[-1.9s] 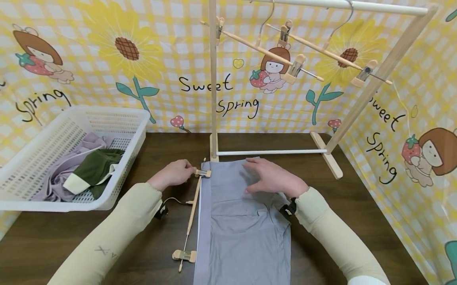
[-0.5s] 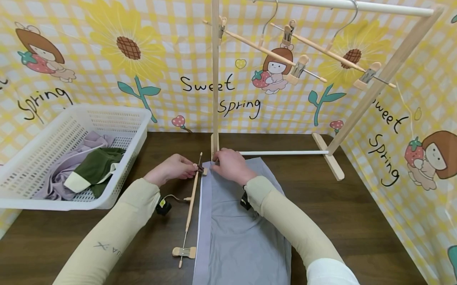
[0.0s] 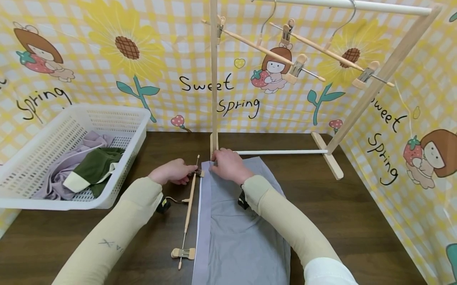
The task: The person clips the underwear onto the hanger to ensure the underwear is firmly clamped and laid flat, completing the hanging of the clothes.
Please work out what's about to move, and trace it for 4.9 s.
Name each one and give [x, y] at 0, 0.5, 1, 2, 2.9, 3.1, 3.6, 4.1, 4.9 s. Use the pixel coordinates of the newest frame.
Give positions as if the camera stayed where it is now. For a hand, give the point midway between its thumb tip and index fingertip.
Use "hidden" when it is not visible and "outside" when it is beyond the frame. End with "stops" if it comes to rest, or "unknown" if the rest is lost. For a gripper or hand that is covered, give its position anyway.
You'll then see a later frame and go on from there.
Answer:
grey boxer briefs: [241, 226] [240, 225] [240, 225] [240, 225] [240, 222] [239, 221] [239, 217] stops
wooden clip hanger: [190, 207] [189, 208] [188, 203] [187, 202] [189, 199] [189, 199] [192, 198] [191, 193] [189, 194]
left hand: [186, 172] [185, 172] [184, 168] [182, 165] [183, 163] [184, 163] [187, 162] [186, 158] [183, 161]
right hand: [204, 165] [204, 164] [204, 167] [203, 166] [201, 159] [199, 156] [200, 151] [203, 152] [206, 158]

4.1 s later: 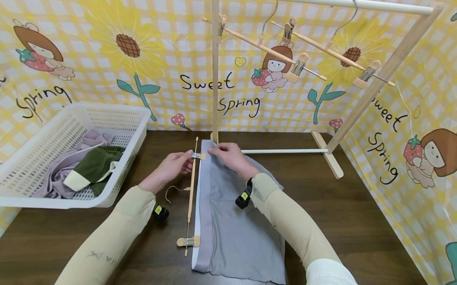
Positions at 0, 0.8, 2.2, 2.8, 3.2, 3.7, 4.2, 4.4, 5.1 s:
left hand: [186, 157] [183, 160] [187, 179] [178, 226] [178, 236] [166, 236] [168, 235] stops
right hand: [203, 151] [207, 157] [206, 187] [203, 222] [203, 239] [201, 252] [204, 249] [204, 243] [198, 252]

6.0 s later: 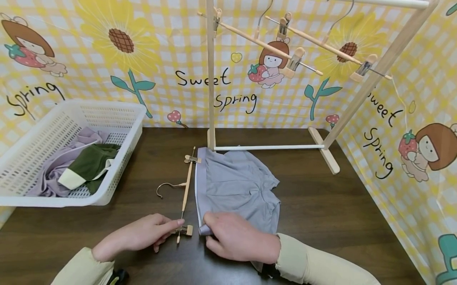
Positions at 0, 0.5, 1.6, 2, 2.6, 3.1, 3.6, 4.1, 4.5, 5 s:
grey boxer briefs: [236, 201] [238, 202] [237, 201] [237, 202] [237, 202] [236, 205] [228, 215] [223, 219] [223, 219] [225, 225]
wooden clip hanger: [187, 189] [188, 189] [192, 184] [193, 185] [193, 187] [192, 187] [193, 179] [194, 179] [195, 182] [213, 181]
left hand: [167, 228] [171, 225] [178, 218] [184, 217] [195, 204] [193, 207] [191, 206] [190, 205] [192, 211] [201, 211]
right hand: [203, 234] [205, 239] [201, 227] [198, 231] [196, 233] [190, 238] [200, 210] [209, 184] [207, 183] [209, 176]

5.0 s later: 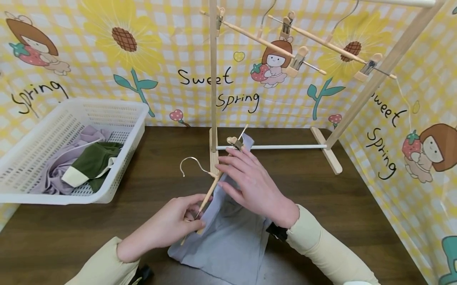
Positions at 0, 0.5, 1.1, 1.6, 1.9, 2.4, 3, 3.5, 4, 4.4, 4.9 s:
grey boxer briefs: [227, 224] [230, 219] [234, 205] [242, 186] [251, 179] [257, 175] [290, 161] [311, 152] [334, 135] [347, 122] [362, 107]
wooden clip hanger: [215, 180] [228, 176] [248, 160] [266, 148] [276, 143] [282, 141] [315, 129] [337, 121] [361, 106] [382, 90] [404, 68]
left hand: [203, 210] [207, 199] [200, 157] [197, 117] [200, 92] [209, 76] stops
right hand: [211, 175] [220, 170] [241, 156] [258, 142] [268, 137] [275, 134] [305, 118] [330, 110] [355, 93] [376, 78] [400, 56]

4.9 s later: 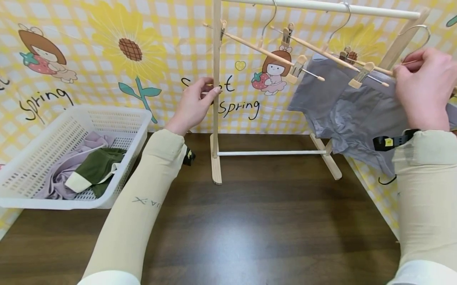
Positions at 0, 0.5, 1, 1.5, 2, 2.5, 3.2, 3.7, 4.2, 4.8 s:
grey boxer briefs: [358, 112] [360, 104] [360, 107] [363, 106] stops
wooden clip hanger: [396, 75] [402, 53] [396, 55] [397, 60] [384, 61] stops
left hand: [211, 85] [211, 85] [211, 86] [211, 85] [211, 86] [211, 85] [211, 86] [211, 85] [206, 83] [176, 81]
right hand: [393, 64] [397, 41] [384, 50] [391, 35] [411, 4] [382, 5] [304, 91] [274, 124] [258, 132] [236, 141]

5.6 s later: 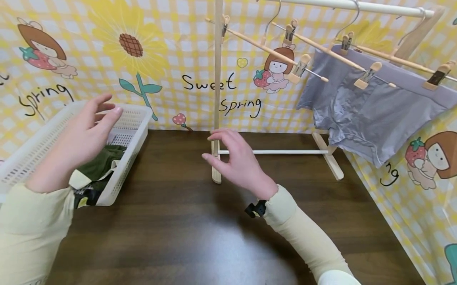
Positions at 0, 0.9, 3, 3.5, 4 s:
lilac underwear: [69, 159] [69, 159] hidden hidden [80, 132]
left hand: [112, 100] [71, 108] unknown
right hand: [199, 148] [106, 188] [108, 193] [112, 193] [115, 190]

